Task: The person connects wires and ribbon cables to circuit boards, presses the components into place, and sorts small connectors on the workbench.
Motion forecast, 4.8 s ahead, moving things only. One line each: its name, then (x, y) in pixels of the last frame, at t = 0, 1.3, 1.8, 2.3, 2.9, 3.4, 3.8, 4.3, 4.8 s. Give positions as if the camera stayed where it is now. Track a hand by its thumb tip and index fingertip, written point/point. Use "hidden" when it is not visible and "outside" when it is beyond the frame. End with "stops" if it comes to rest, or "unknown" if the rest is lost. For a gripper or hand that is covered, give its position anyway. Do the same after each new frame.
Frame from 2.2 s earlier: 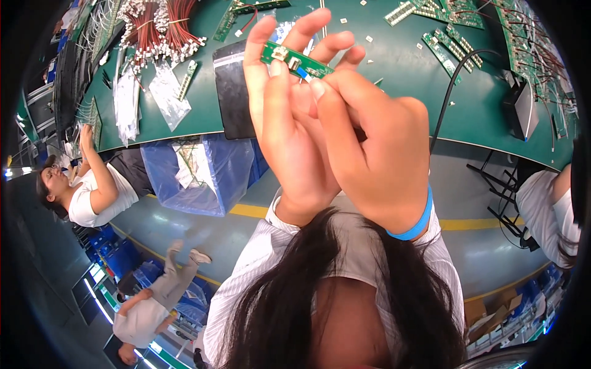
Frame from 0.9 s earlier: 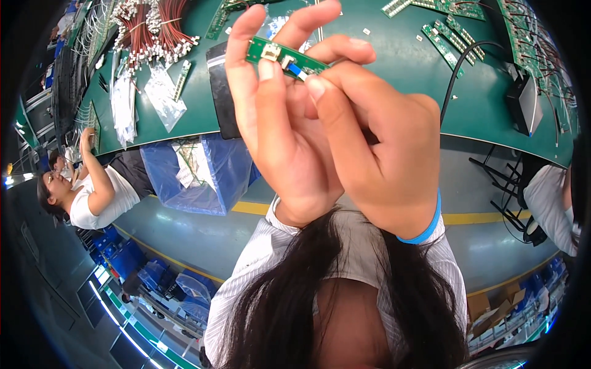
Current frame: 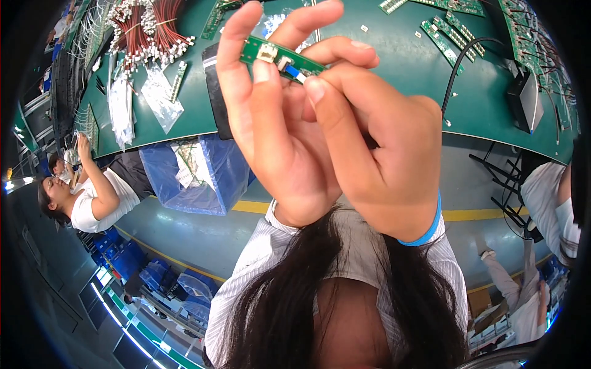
small green circuit board with white socket: (282, 60) hidden (285, 61) (288, 52) (280, 62) (227, 15) outside outside outside
white ribbon cable with blue ends: (298, 76) (297, 80) (301, 76) (310, 72) (316, 88) (266, 44) (239, 21) (263, 5) (272, 13)
long green button board with attached wires: hidden hidden hidden hidden outside (260, 29) (273, 57) (324, 42) (302, 52)
red and black wire with white plug: hidden hidden hidden hidden hidden (345, 68) (325, 90) (307, 89) (317, 99)
right hand: (322, 96)/(320, 97) (322, 97)/(320, 100) (320, 96)/(316, 97) (325, 95)/(318, 91) (336, 103)/(333, 105) (428, 102)/(424, 75) (372, 116)/(343, 108) (348, 123)/(300, 123) (337, 126)/(315, 114)

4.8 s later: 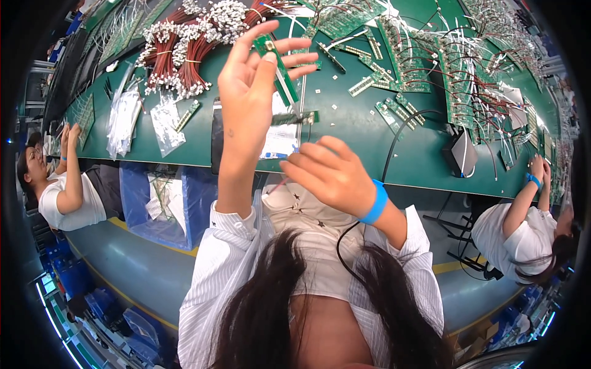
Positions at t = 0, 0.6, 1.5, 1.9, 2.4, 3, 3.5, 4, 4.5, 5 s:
small green circuit board with white socket: (276, 69) (323, 95) (332, 105) (335, 109) (335, 103) (338, 135) (319, 124) (292, 101) (285, 117) (324, 138)
white ribbon cable with blue ends: (285, 90) hidden hidden hidden hidden hidden (353, 91) (346, 94) (348, 97) hidden
long green button board with attached wires: (294, 118) (349, 138) hidden hidden hidden (358, 81) (368, 61) (382, 76) (368, 73) (379, 107)
red and black wire with white plug: (295, 152) (349, 111) (339, 111) (339, 113) (352, 127) (367, 143) (374, 124) (353, 114) (350, 123) (370, 146)
left hand: (274, 49)/(277, 24) (327, 103)/(335, 64) (313, 113)/(334, 76) (318, 115)/(336, 87) (326, 112)/(337, 80) (318, 115)/(319, 94) (311, 119)/(312, 107) (279, 105)/(260, 82) (273, 116)/(246, 91) (307, 137)/(300, 104)
right hand: (306, 172)/(293, 161) (356, 118)/(338, 119) (343, 126)/(344, 116) (341, 127)/(343, 121) (344, 115)/(341, 108) (403, 82)/(381, 83) (407, 88)/(386, 80) (400, 97)/(386, 92) (397, 102)/(384, 99) (400, 128)/(398, 122)

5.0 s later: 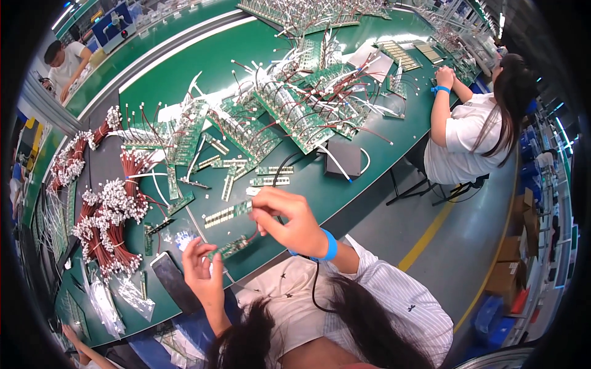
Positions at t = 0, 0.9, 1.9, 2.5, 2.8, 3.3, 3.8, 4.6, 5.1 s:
small green circuit board with white socket: (229, 248) (241, 257) hidden hidden hidden (124, 229) (174, 243) (294, 233) (422, 124)
long green button board with attached wires: (229, 214) (231, 256) (183, 317) (85, 226) (83, 218) (81, 206) (100, 218) (336, 227) (432, 132)
red and black wire with white plug: (255, 234) hidden hidden (92, 213) (100, 209) (110, 204) (145, 200) (317, 196) (438, 119)
left hand: (218, 256)/(196, 238) (253, 264)/(220, 228) (223, 288)/(204, 279) (83, 224)/(85, 223) (63, 186)/(70, 178) (88, 216)/(103, 205) (111, 225)/(127, 216) (230, 241)/(248, 232) (236, 241)/(245, 234)
right hand: (255, 214)/(250, 211) (252, 239)/(241, 233) (223, 207)/(199, 174) (197, 318)/(187, 315) (210, 354)/(200, 349) (204, 305)/(196, 297) (192, 227)/(182, 216) (374, 197)/(374, 171) (444, 132)/(442, 131)

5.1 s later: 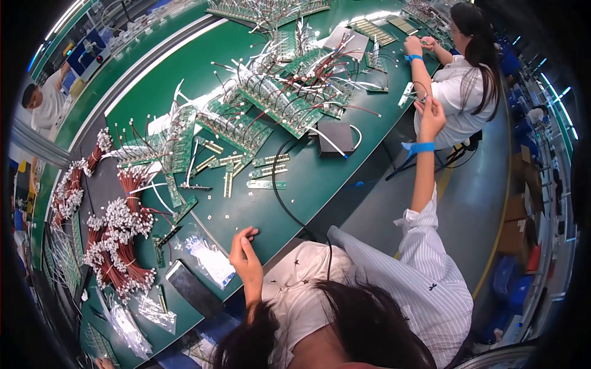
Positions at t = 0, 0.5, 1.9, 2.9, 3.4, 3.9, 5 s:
small green circuit board with white socket: (406, 94) (402, 92) (396, 87) (396, 87) (396, 87) (396, 87) hidden
long green button board with attached wires: (417, 100) (405, 90) (397, 86) (397, 86) (397, 86) hidden hidden
left hand: (246, 237)/(252, 229) (245, 241)/(251, 234) (239, 241)/(250, 234) (255, 234)/(265, 229) (251, 237)/(263, 229) outside (313, 266)/(292, 238)
right hand: (429, 99)/(427, 97) (410, 97)/(409, 96) (380, 135)/(374, 137) (297, 134)/(320, 98) (297, 134)/(319, 99) (266, 97)/(259, 75) (259, 256)/(246, 189)

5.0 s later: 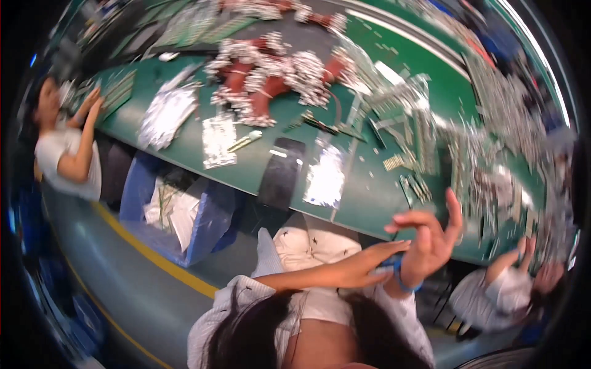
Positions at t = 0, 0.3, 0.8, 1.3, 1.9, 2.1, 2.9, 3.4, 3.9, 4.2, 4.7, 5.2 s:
narrow green button strip: (392, 164) (392, 164) (392, 164) (390, 167) (372, 181) (371, 182) (354, 190) (360, 193) (364, 188) (366, 184) (370, 178) (370, 178)
narrow green button strip: (406, 194) (406, 194) (406, 194) (406, 194) (405, 190) (400, 189) (384, 190) (385, 190) (387, 189) (387, 192) (388, 196) (393, 195)
left hand: (389, 268)/(403, 240) (383, 270)/(385, 268) (376, 205)/(376, 199) (382, 174)/(380, 165) (362, 192)/(358, 184) (361, 194)/(357, 186) (347, 207)/(343, 192) (353, 212)/(353, 195) (366, 183)/(369, 177) (368, 175)/(370, 172) (371, 173)/(374, 163) (386, 190)/(383, 179)
right hand: (438, 227)/(458, 193) (421, 207)/(430, 193) (407, 204)/(415, 196) (411, 212)/(418, 204) (408, 201)/(412, 202) (405, 200)/(405, 202) (377, 202)/(383, 194) (375, 191)/(381, 177) (380, 202)/(396, 186) (381, 207)/(399, 191) (384, 212)/(390, 200) (386, 211)/(383, 203)

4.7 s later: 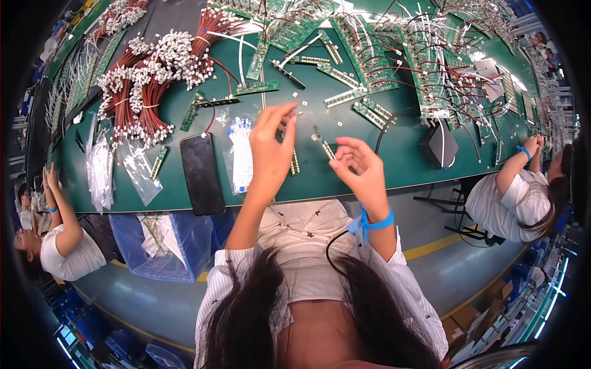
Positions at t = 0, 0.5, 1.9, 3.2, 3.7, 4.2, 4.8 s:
narrow green button strip: (325, 147) (326, 148) (322, 153) (307, 169) stops
left hand: (298, 122)/(297, 108) (321, 138)/(313, 125) (314, 156)/(312, 150) (273, 119)/(273, 106) (284, 142)/(294, 140) (279, 133)/(298, 130) (274, 129)/(297, 126)
right hand: (334, 162)/(338, 143) (334, 162)/(329, 151) (349, 133)/(352, 128) (308, 122)/(306, 117) (293, 165)/(282, 154) (314, 106)/(316, 103) (305, 96)/(306, 94)

